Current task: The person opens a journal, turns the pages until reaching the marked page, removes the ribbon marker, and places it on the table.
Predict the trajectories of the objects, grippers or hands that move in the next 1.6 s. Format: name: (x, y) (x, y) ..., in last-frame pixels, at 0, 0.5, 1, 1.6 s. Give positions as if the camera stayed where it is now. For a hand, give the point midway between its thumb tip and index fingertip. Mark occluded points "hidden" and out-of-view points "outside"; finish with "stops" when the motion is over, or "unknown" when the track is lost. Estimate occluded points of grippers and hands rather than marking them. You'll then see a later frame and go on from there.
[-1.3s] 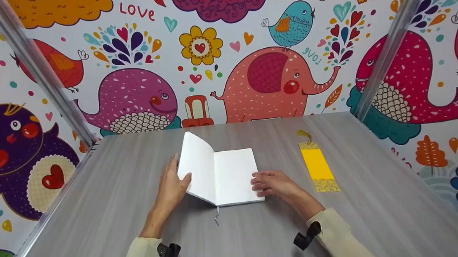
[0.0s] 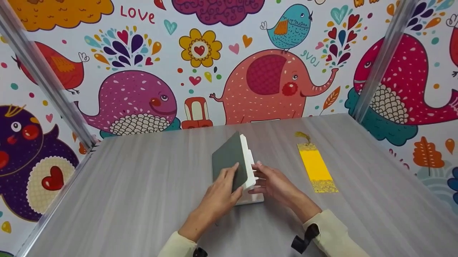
left hand: (241, 179) (244, 192) (234, 192) unknown
right hand: (250, 170) (253, 174) (257, 180) unknown

